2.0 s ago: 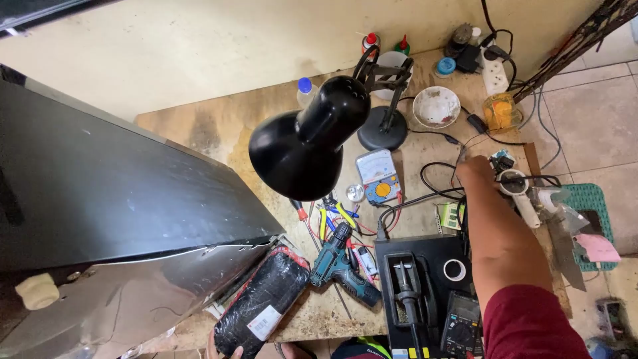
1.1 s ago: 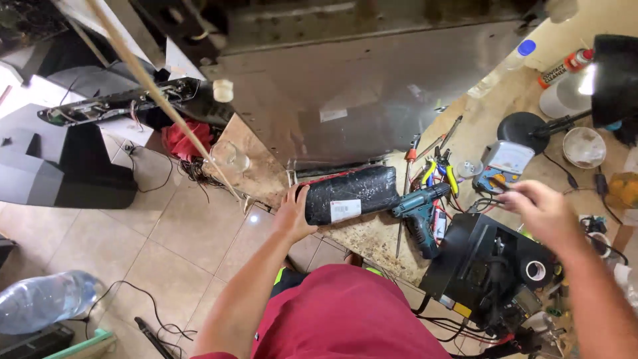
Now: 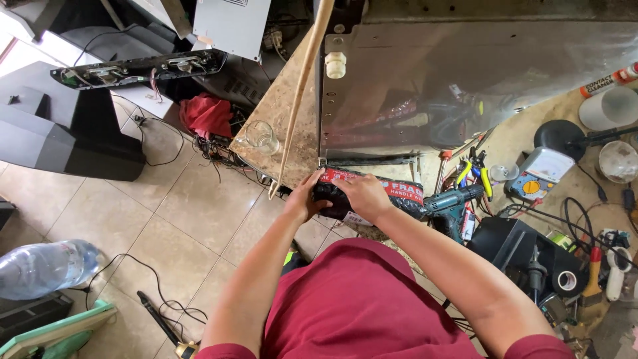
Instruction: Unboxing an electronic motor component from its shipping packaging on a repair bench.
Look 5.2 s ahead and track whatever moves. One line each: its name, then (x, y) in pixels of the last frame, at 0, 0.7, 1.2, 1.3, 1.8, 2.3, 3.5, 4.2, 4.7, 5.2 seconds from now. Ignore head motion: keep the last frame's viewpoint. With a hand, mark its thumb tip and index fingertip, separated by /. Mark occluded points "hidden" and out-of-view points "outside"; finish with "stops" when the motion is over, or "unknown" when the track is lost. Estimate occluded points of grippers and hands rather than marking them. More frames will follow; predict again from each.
left hand: (331, 206)/(323, 170) (328, 206)/(323, 173) (331, 207)/(325, 172) (329, 205)/(329, 173) (350, 212)/(356, 206) (346, 212)/(350, 207) (349, 214)/(348, 201) (355, 219)/(355, 205) (365, 223)/(360, 210) (371, 225)/(367, 218)
right hand: (346, 187)/(339, 185) (382, 206)/(360, 194) (442, 215)/(419, 204) (446, 207)/(425, 197) (390, 201)/(392, 190) (392, 193)/(393, 189) (445, 217)/(428, 208) (413, 213)/(401, 206) (455, 209)/(450, 205) (463, 192)/(458, 190)

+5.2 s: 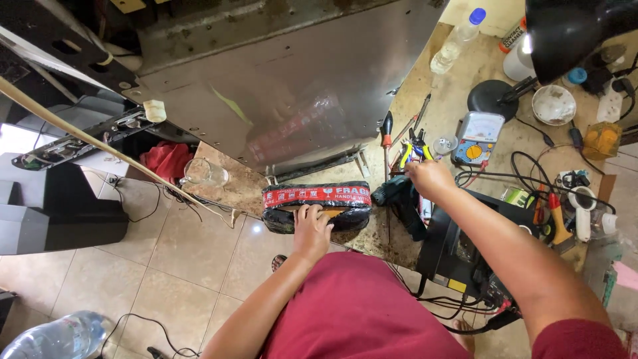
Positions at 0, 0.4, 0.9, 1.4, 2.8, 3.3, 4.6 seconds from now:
black plastic wrapping with red fragile tape: (317, 207) (315, 208) (334, 223) (333, 209) (330, 220) (332, 202) (322, 208)
orange-taped cardboard package holding the motor: (330, 212) (331, 213) (333, 214) (336, 216) (316, 206) hidden hidden
thin metal cutter blade: hidden (381, 172) (381, 172) (381, 172) (376, 168) (382, 158) hidden
left hand: (331, 227)/(326, 221) (329, 226)/(332, 220) (346, 251)/(340, 234) (347, 261)/(336, 258) (327, 230)/(321, 220) (330, 216)/(314, 216) (330, 219)/(316, 222)
right hand: (411, 173)/(407, 172) (373, 207)/(345, 200) (389, 248)/(360, 235) (373, 266)/(372, 244) (384, 175)/(384, 167) (392, 164)/(388, 159) (344, 191)/(330, 196)

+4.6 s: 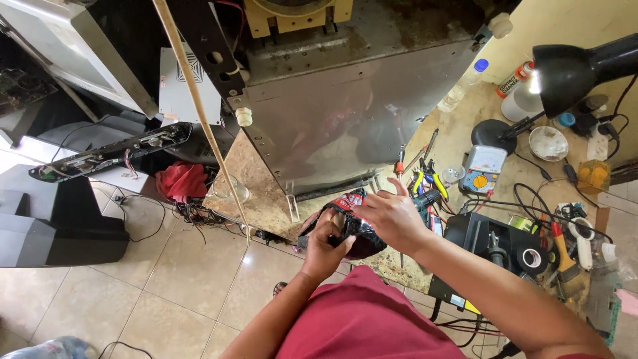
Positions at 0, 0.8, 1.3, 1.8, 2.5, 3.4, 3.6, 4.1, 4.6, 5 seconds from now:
black plastic wrapping with red fragile tape: (346, 224) (346, 229) (344, 232) (340, 223) (342, 222) (343, 256) (340, 255) (331, 243) (336, 249) (340, 248)
thin metal cutter blade: hidden hidden hidden hidden (403, 212) (390, 197) stops
left hand: (351, 237)/(337, 239) (354, 246)/(339, 246) (355, 246)/(340, 245) (349, 231)/(329, 233) (340, 232)/(320, 233) (340, 266)/(325, 242) (340, 257)/(322, 251) (334, 265)/(316, 262) (333, 271)/(316, 272) (327, 272)/(312, 274)
right hand: (370, 208)/(358, 212) (371, 215)/(356, 222) (367, 225)/(357, 225) (361, 222)/(352, 222) (412, 214)/(408, 214) (350, 261)/(341, 235) (342, 259)/(343, 241) (343, 256)/(344, 242) (355, 252)/(365, 244) (365, 246)/(377, 240)

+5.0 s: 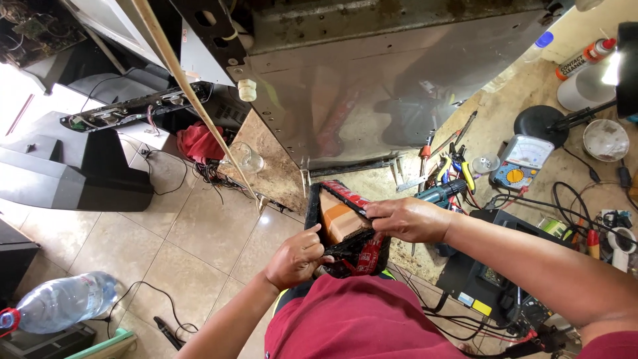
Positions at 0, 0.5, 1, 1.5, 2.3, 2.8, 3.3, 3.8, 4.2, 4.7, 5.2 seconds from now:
black plastic wrapping with red fragile tape: (349, 237) (351, 243) (355, 232) (351, 218) (332, 215) (330, 220) (329, 220) (342, 232) (349, 232) stops
orange-taped cardboard package holding the motor: (340, 217) (340, 220) (337, 206) (346, 198) (340, 191) (338, 193) (328, 179) (331, 195) (335, 197) stops
left hand: (333, 260)/(316, 259) (320, 260)/(306, 261) (347, 260)/(336, 206) (329, 227)/(330, 215) (332, 240)/(325, 236) (330, 231)/(321, 210) (330, 243)/(316, 220) (343, 224)/(316, 217) (342, 226)/(333, 194) (355, 221)/(331, 182) (336, 203)/(329, 187)
right hand: (375, 239)/(389, 233) (384, 225)/(391, 227) (376, 207)/(379, 203) (358, 257)/(352, 205) (337, 229)/(351, 223) (356, 220)/(351, 221) (346, 220)/(349, 221) (356, 247)/(359, 239) (361, 250)/(357, 241) (374, 236)/(378, 217) (411, 187)/(409, 186)

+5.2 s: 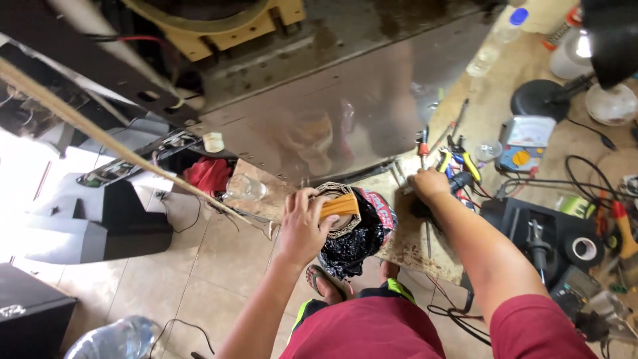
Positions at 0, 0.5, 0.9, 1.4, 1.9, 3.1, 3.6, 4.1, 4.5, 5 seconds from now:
black plastic wrapping with red fragile tape: (356, 241) (357, 239) (354, 241) (343, 253) (349, 263) (354, 253) (351, 252) (348, 261) stops
orange-taped cardboard package holding the motor: (335, 208) (341, 208) (340, 205) (343, 209) (348, 217) (345, 213) (343, 215) stops
thin metal cutter blade: (407, 186) (407, 183) (391, 186) (355, 207) hidden hidden hidden hidden hidden hidden
left hand: (336, 219)/(326, 203) (339, 213)/(337, 212) (339, 207)/(339, 205) (342, 212)/(333, 202) (344, 209)/(340, 209) (307, 206)/(314, 207) (309, 211)/(317, 205) (334, 225)/(316, 217) (314, 227)/(310, 228) (312, 220)/(308, 221)
right hand: (416, 184)/(414, 184) (416, 183)/(417, 181) (397, 201)/(395, 198) (360, 218)/(359, 209) (354, 221)/(352, 213) (424, 194)/(429, 191) (396, 192)/(408, 172) (361, 220)/(362, 209) (374, 211)/(378, 215) (383, 211)/(383, 200)

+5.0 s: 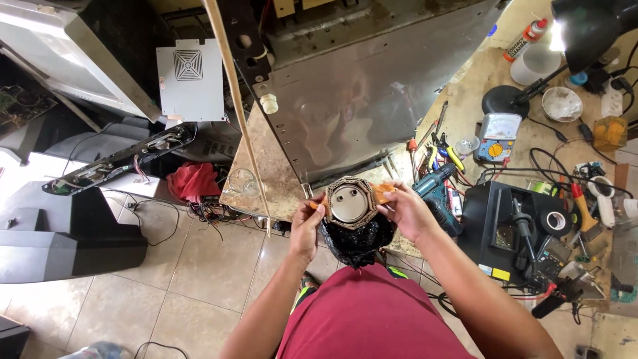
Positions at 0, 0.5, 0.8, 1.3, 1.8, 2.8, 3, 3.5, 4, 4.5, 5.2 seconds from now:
black plastic wrapping with red fragile tape: (356, 240) (359, 247) (368, 245) (371, 250) (372, 244) (363, 232) (365, 229) (348, 263) (314, 276) (254, 295) (189, 299)
orange-taped cardboard package holding the motor: (350, 202) (353, 207) (362, 202) (367, 209) (365, 207) (376, 199) (381, 196) (376, 207) (388, 199) (423, 180) (374, 205)
left hand: (322, 206)/(317, 208) (333, 213)/(328, 198) (369, 229)/(353, 193) (379, 233)/(370, 194) (364, 236)/(366, 190) (321, 209)/(329, 219) (316, 210)/(319, 216) (294, 232)/(294, 235) (259, 272)/(260, 276) (192, 312)/(202, 308) (202, 331)/(210, 342)
right hand: (389, 193)/(388, 183) (357, 207)/(354, 203) (359, 203)/(364, 203) (367, 209)/(370, 212) (364, 202)/(368, 204) (380, 217)/(395, 220) (387, 211)/(400, 213) (426, 199)/(433, 197) (433, 184)/(437, 185) (478, 167)/(480, 168) (409, 180)/(411, 181)

